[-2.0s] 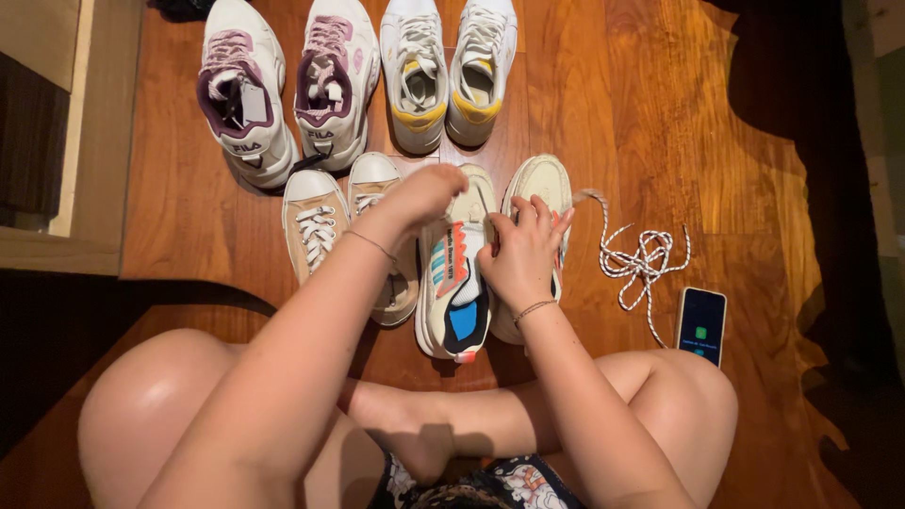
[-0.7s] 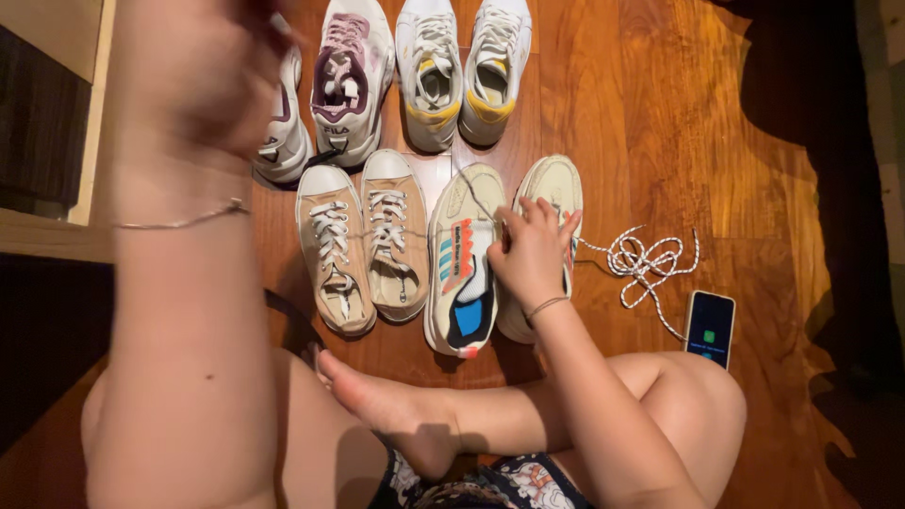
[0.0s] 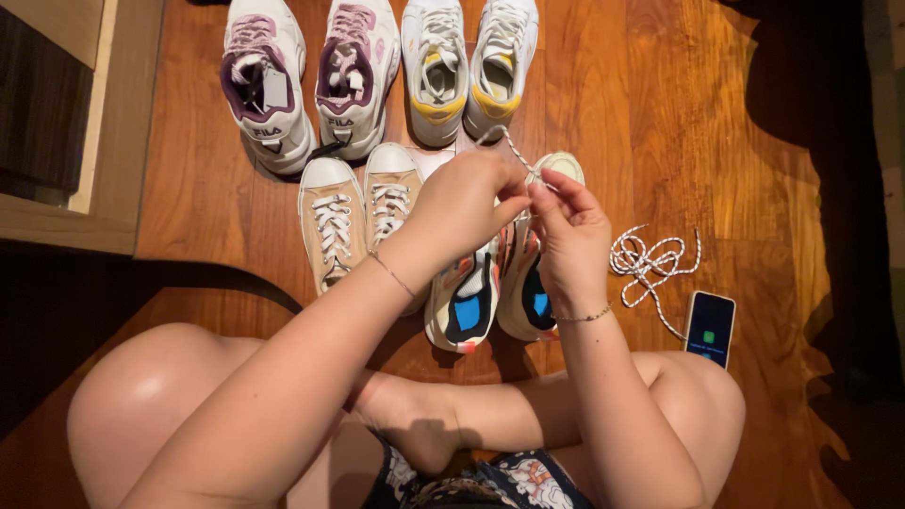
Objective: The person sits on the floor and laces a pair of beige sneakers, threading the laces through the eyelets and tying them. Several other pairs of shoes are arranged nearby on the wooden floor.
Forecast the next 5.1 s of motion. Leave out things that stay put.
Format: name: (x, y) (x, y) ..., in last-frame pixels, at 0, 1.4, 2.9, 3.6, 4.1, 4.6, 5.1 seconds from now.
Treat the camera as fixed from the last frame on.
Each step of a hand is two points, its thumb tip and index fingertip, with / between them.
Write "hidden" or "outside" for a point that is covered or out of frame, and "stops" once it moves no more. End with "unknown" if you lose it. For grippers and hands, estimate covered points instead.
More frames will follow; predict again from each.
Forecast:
beige sneaker with blue insole: (464, 276) (461, 264) (468, 255) stops
white speckled shoelace: (516, 153) (440, 181) (482, 207) (481, 209) (467, 211) stops
left hand: (522, 207)/(515, 197) (471, 242)/(459, 223) (472, 236)/(459, 211) (470, 234)/(464, 208) (457, 231)/(466, 208) (464, 228)/(467, 212) (465, 225)/(464, 206)
right hand: (539, 190)/(545, 171) (459, 211)/(461, 205) (514, 206)/(514, 197) (506, 217)/(510, 202) (481, 222)/(482, 213) (480, 217)/(478, 211) (470, 213)/(476, 210)

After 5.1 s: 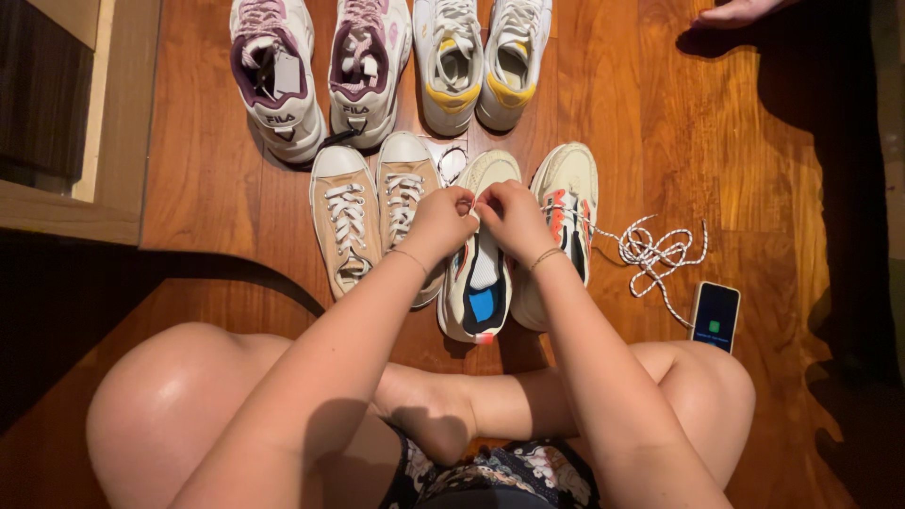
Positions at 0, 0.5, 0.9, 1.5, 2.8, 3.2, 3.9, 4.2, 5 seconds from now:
white speckled shoelace: (472, 205) (478, 204) (499, 199) (511, 216) (498, 213) (498, 217) (493, 212) stops
left hand: (472, 218)/(471, 199) (476, 211)/(469, 181) (473, 209)/(454, 169) (472, 212)/(474, 190) (473, 210)/(469, 200) (472, 212)/(474, 202) (477, 219)/(466, 209) (480, 219)/(467, 206) (472, 230)/(480, 194)
right hand: (478, 206)/(485, 203) (493, 207)/(499, 207) (569, 166)/(566, 167) (686, 318)/(644, 318) (490, 229)/(490, 225) (501, 234)/(504, 235) (506, 213)/(513, 208) (500, 215)/(506, 215) (497, 186)/(491, 169)

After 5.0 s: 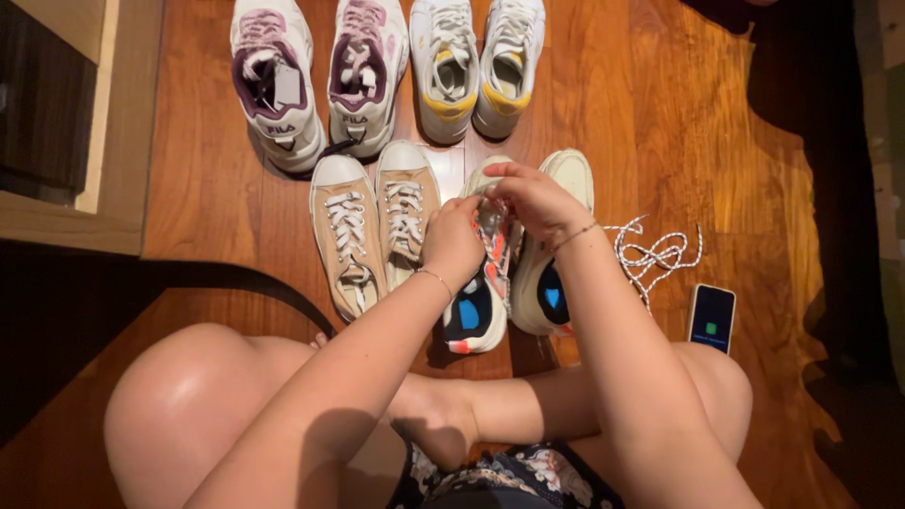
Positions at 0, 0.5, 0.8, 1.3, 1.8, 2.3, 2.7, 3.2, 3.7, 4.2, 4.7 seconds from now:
beige sneaker with blue insole: (484, 260) (484, 260) (486, 254) (482, 252) (483, 254) (472, 279) (477, 252) (482, 250) (486, 258) (485, 250) (493, 250)
white speckled shoelace: (491, 212) (495, 202) (496, 206) (500, 200) (500, 207) (532, 210) (479, 207) (473, 203) (479, 208) (505, 213) (534, 297)
left hand: (473, 232)/(480, 197) (494, 221)/(489, 196) (486, 197)/(478, 197) (466, 166)/(475, 169) (502, 229)/(510, 207) (485, 211)/(496, 215) (468, 145)/(478, 161) (447, 192)/(405, 157) (495, 236)/(466, 205) (465, 212)/(451, 211) (467, 214)/(477, 187)
right hand: (498, 189)/(491, 172) (495, 203)/(490, 193) (497, 209)/(510, 193) (495, 214)/(509, 203) (506, 199)/(513, 197) (467, 198)/(475, 183) (507, 223)/(509, 211) (496, 222)/(490, 214) (488, 216)/(489, 222) (553, 236)/(540, 234) (666, 366)/(655, 358)

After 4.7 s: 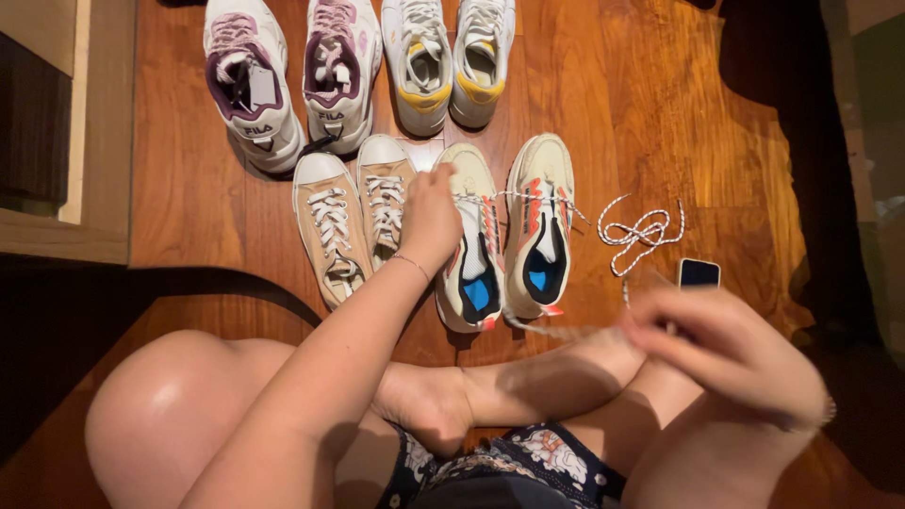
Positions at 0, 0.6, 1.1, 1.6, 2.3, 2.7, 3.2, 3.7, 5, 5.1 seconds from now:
white speckled shoelace: (506, 283) (516, 276) (537, 273) (544, 253) (472, 199) (456, 200) (458, 196) (452, 199) (463, 190) (461, 193)
left hand: (442, 206)/(450, 178) (474, 221)/(482, 201) (472, 231)/(475, 212) (474, 254)/(495, 229) (459, 208)/(440, 195) (454, 197)/(446, 203) (449, 190)/(447, 191) (448, 187)/(444, 190) (456, 198)/(449, 193) (455, 194)/(447, 191)
right hand: (639, 340)/(628, 334) (586, 232)/(589, 210) (597, 225)/(591, 231) (617, 323)/(596, 302) (484, 201)/(485, 195) (464, 200)/(465, 195) (456, 208)/(468, 200) (458, 213)/(464, 200) (460, 203)/(466, 187) (452, 216)/(464, 189)

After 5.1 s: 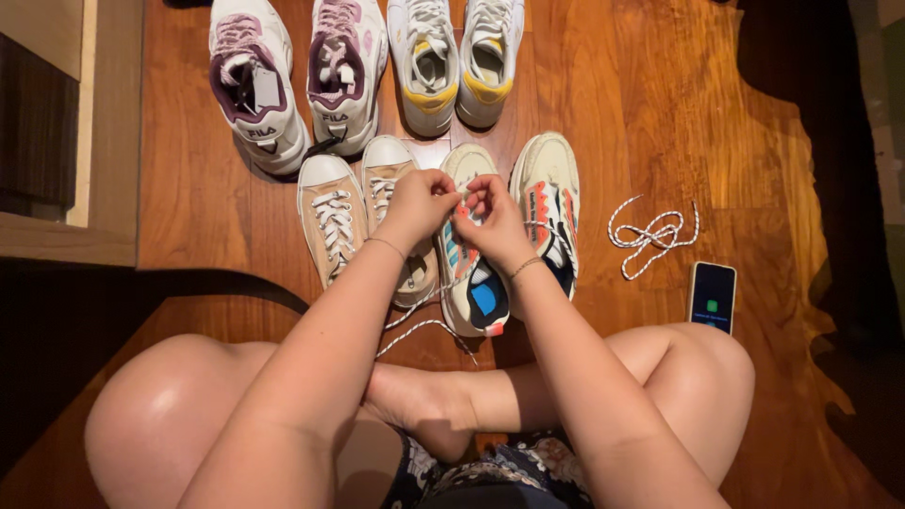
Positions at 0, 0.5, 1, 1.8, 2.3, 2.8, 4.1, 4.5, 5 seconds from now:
white speckled shoelace: (465, 195) (461, 185) (452, 194) (464, 191) (493, 197) (495, 202) (481, 197) (490, 202) (492, 207)
left hand: (459, 196)/(451, 193) (460, 163)/(455, 167) (444, 199)/(449, 191) (469, 208)/(453, 200) (499, 219)/(491, 194) (499, 222)/(491, 186) (484, 165)/(483, 171) (482, 199)/(491, 189) (484, 202)/(480, 196)
right hand: (456, 218)/(468, 191) (453, 219)/(458, 201) (456, 206)/(459, 200) (468, 181)/(466, 179) (506, 200)/(508, 204) (502, 194)/(503, 198) (491, 207)/(495, 199) (498, 210)/(509, 200) (498, 213)/(504, 214)

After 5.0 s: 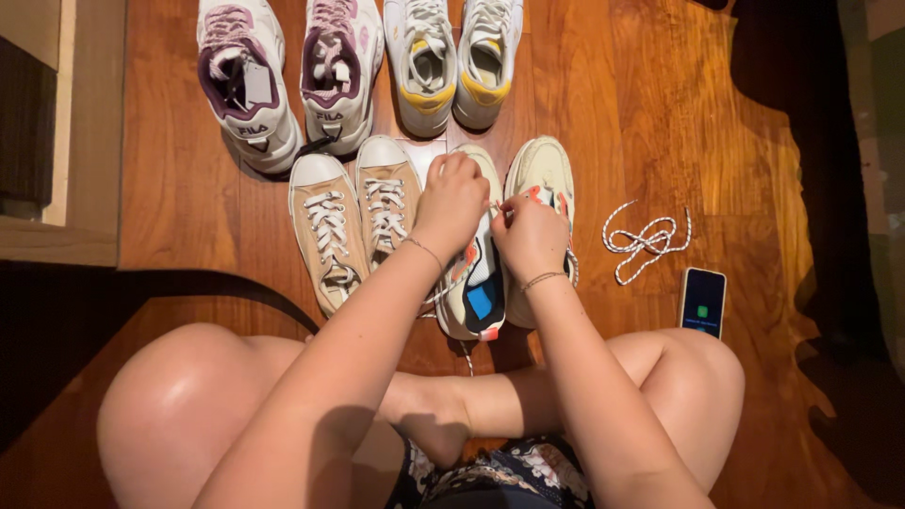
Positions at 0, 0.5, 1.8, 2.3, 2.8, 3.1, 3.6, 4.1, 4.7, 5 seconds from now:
white speckled shoelace: (492, 206) (437, 172) (432, 173) (422, 172) (429, 178) (463, 202) (479, 195) (479, 192) (476, 197) (481, 203)
left hand: (485, 201)/(480, 195) (344, 99)/(349, 104) outside outside outside outside (473, 193)/(471, 187) (469, 188)/(467, 183) (470, 193)/(459, 187) (474, 200)/(468, 193)
right hand: (499, 213)/(504, 214) (514, 214)/(520, 215) (497, 210)/(493, 200) (498, 211)/(494, 199) (476, 205)/(494, 208) (481, 202)/(493, 204) (488, 195)/(491, 200) (491, 194)/(491, 198) (491, 197)/(491, 198) (491, 210)/(495, 204)

